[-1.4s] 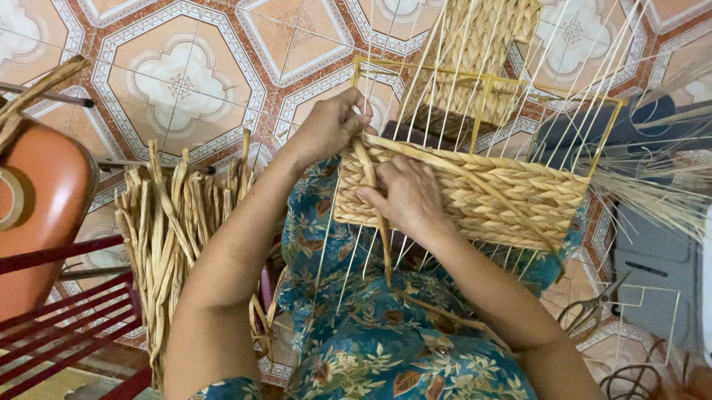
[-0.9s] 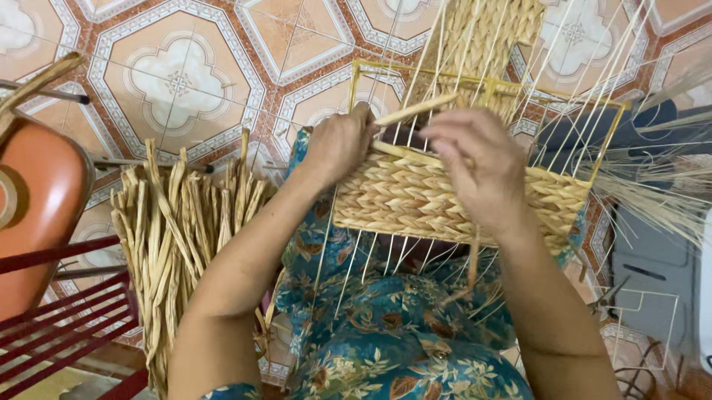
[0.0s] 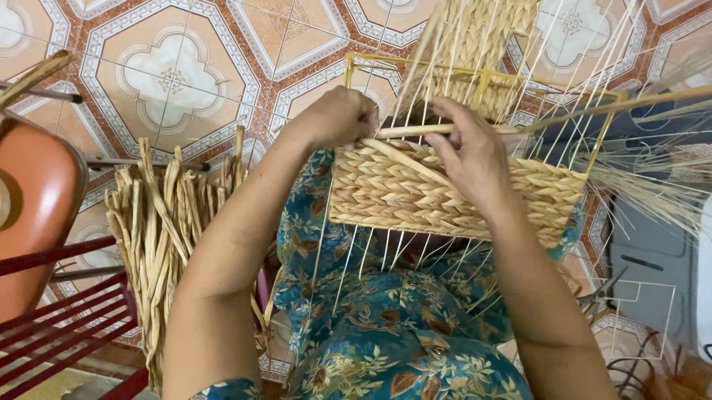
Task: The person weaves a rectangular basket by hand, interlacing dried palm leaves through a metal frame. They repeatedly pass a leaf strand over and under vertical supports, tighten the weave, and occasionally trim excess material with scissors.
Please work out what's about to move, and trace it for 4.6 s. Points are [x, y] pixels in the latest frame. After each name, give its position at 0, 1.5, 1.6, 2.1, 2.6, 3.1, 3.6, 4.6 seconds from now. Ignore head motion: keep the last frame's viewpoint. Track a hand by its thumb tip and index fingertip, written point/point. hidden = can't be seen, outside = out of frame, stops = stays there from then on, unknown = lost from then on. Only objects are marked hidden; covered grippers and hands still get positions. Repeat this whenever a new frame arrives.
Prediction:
pale yellow dried leaf strand: [523, 129] [530, 67] [468, 35] [439, 152] [470, 186] stops
brownish dried leaf strand: [434, 176] [434, 176] [434, 176] [434, 176] [439, 173] [462, 134] [460, 64] [556, 149]
left hand: [366, 132]/[367, 134] [380, 120]/[382, 121] [379, 118]/[377, 122] [393, 122]/[394, 131] [382, 117]/[376, 106] [403, 141]/[405, 135] [395, 125]/[389, 126] [393, 114]/[392, 116]
right hand: [432, 144]/[437, 110] [415, 106]/[411, 108] [427, 121]/[415, 119] [441, 159]/[449, 164] [424, 177]/[432, 170] [458, 141]/[460, 136] [418, 110]/[416, 105] [452, 155]/[463, 156]

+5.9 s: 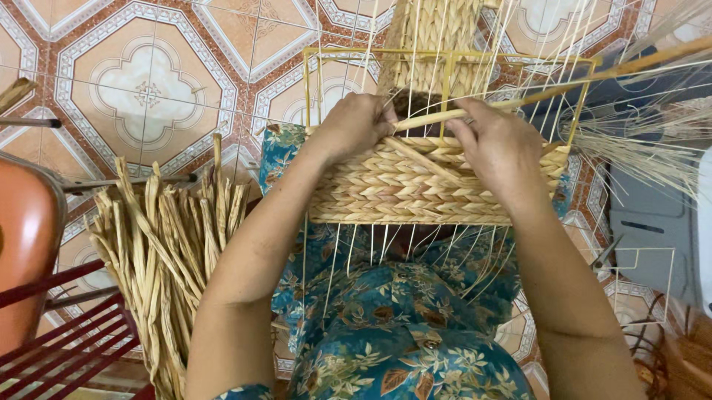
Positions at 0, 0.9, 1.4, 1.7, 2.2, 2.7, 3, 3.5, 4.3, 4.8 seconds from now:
pale yellow dried leaf strand: [528, 99] [496, 143] [438, 160] [438, 160] [438, 160] [462, 166] [496, 79] [488, 85] [494, 152] [550, 259]
brownish dried leaf strand: [439, 169] [490, 152] [506, 77] [453, 48] [454, 146] [455, 143] [434, 146] [429, 160] [429, 160] [471, 126]
left hand: [388, 128]/[386, 125] [397, 128]/[400, 130] [395, 130]/[393, 120] [396, 118]/[395, 118] [407, 121]/[412, 127] [404, 146]/[418, 123] [418, 125]/[408, 126] [407, 125]/[406, 125] [409, 103]/[404, 94] [437, 145]/[430, 145]
right hand: [446, 121]/[458, 98] [504, 151]/[500, 143] [421, 122]/[413, 111] [441, 112]/[432, 110] [457, 149]/[467, 154] [447, 171]/[452, 164] [442, 136]/[443, 135] [424, 127]/[423, 127] [479, 148]/[489, 150] [473, 123]/[485, 117]

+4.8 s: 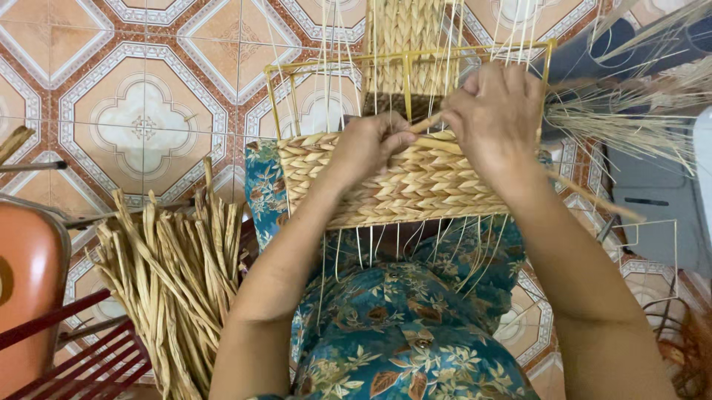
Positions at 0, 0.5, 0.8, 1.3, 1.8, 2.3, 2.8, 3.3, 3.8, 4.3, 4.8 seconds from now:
brownish dried leaf strand: [439, 118] [399, 50] [402, 51] [416, 95] [466, 158] [495, 170] [504, 170] stops
left hand: [411, 140]/[406, 141] [398, 121]/[393, 125] [408, 126]/[410, 128] [399, 127]/[403, 116] [284, 182]/[281, 163] [289, 194]/[282, 174] [312, 246]/[323, 229] [382, 240]/[382, 209] [364, 269]/[372, 235] [289, 172]/[279, 153] [291, 178]/[287, 160]
right hand: [441, 115]/[451, 107] [424, 101]/[415, 86] [421, 104]/[419, 84] [450, 135]/[445, 121] [481, 149]/[485, 142] [511, 182]/[516, 179] [581, 210]/[602, 181] [394, 239]/[381, 222] [422, 235]/[414, 224] [437, 257]/[424, 245] [525, 203]/[533, 181]

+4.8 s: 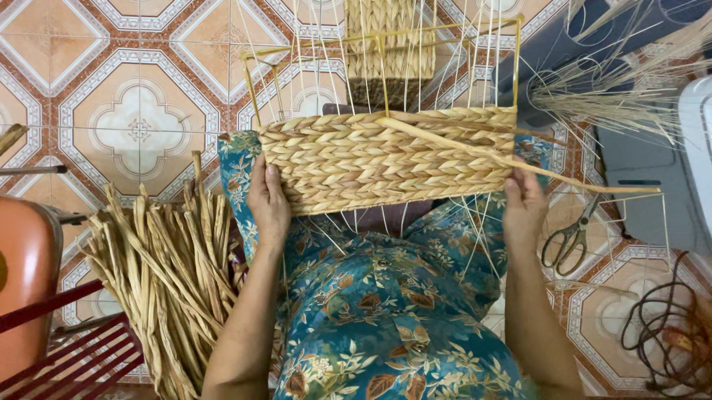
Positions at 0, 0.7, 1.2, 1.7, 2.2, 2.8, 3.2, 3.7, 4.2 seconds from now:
rectangular woven basket on metal frame: [388, 144] [389, 164] [384, 163] [388, 161] [384, 165] stops
pale yellow dried leaf strand: [512, 163] [512, 163] [512, 163] [515, 100] [433, 55] [530, 130] [533, 122] stops
brownish dried leaf strand: [478, 130] [478, 130] [478, 130] [478, 130] [478, 130] [478, 130] [428, 119] [444, 128] [456, 135]
left hand: [271, 166]/[267, 149] [271, 181]/[267, 168] [294, 167]/[299, 148] [402, 138]/[396, 130] [395, 122]/[392, 127] [398, 120]/[401, 120] [416, 127]/[411, 133] [408, 126]/[405, 130] [406, 109]/[413, 115]
right hand: [511, 181]/[518, 158] [508, 199]/[513, 181] [488, 229]/[479, 218] [442, 147]/[438, 130] [421, 114]/[417, 113] [444, 148]/[455, 139] [445, 127]/[441, 119] [435, 116]/[428, 115] [456, 139]/[467, 141]

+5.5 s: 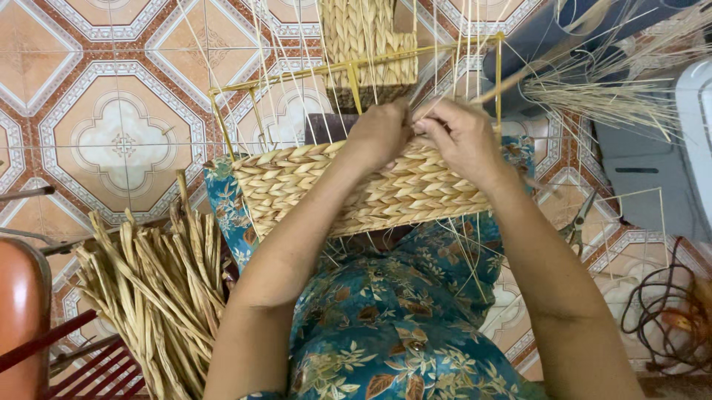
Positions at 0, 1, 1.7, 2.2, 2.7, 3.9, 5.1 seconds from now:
rectangular woven basket on metal frame: [369, 169] [366, 168] [364, 168] [362, 168] [367, 167] [370, 171] [350, 169]
pale yellow dried leaf strand: [495, 90] hidden [458, 159] stops
brownish dried leaf strand: hidden hidden [508, 103] [460, 129] [469, 128] stops
long golden dried leaf strand: hidden hidden hidden hidden [193, 195] [176, 208] [108, 233]
left hand: [404, 123]/[403, 117] [423, 133]/[427, 126] [425, 118]/[423, 118] [414, 112]/[414, 96] [245, 191]/[246, 175] [179, 232]/[175, 222] [117, 237]/[125, 226]
right hand: [422, 119]/[420, 117] [457, 134]/[456, 128] [435, 122]/[436, 118] [470, 130]/[485, 127] [503, 151]/[492, 144] [501, 139]/[500, 146] [543, 139]/[544, 132]

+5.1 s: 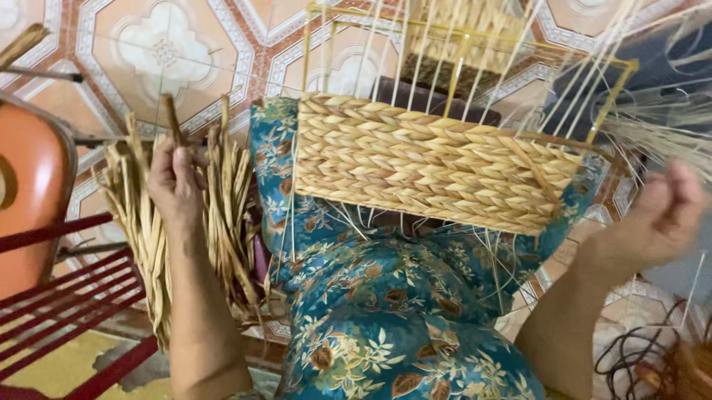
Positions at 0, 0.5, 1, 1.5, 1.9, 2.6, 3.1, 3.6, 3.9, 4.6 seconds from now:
rectangular woven basket on metal frame: [436, 150] [436, 150] [427, 157] [428, 159] [431, 158] [426, 159] [427, 158] [423, 157] [425, 157] [430, 156]
brownish dried leaf strand: [562, 142] [562, 142] [562, 142] [567, 157] [569, 154] [568, 154] hidden hidden hidden hidden
long golden dried leaf strand: [178, 139] [588, 240] [634, 224] [674, 210] [664, 199] [694, 202] [683, 205] [684, 206] [678, 219] [679, 202]
left hand: [181, 146]/[191, 137] [497, 240]/[504, 236] [508, 147]/[514, 132] [516, 146]/[518, 139] [516, 139]/[515, 129] [517, 137]/[518, 123] [513, 146]/[510, 141] [512, 165]/[512, 155] [513, 165]/[513, 154] [522, 140]/[519, 135]
right hand: [658, 187]/[660, 180] [576, 250]/[561, 237] outside [557, 153]/[553, 135] [547, 153]/[541, 135] [551, 145]/[557, 142] [534, 149]/[538, 140] [519, 150]/[520, 147] [516, 154]/[520, 144] [543, 128]/[591, 91]

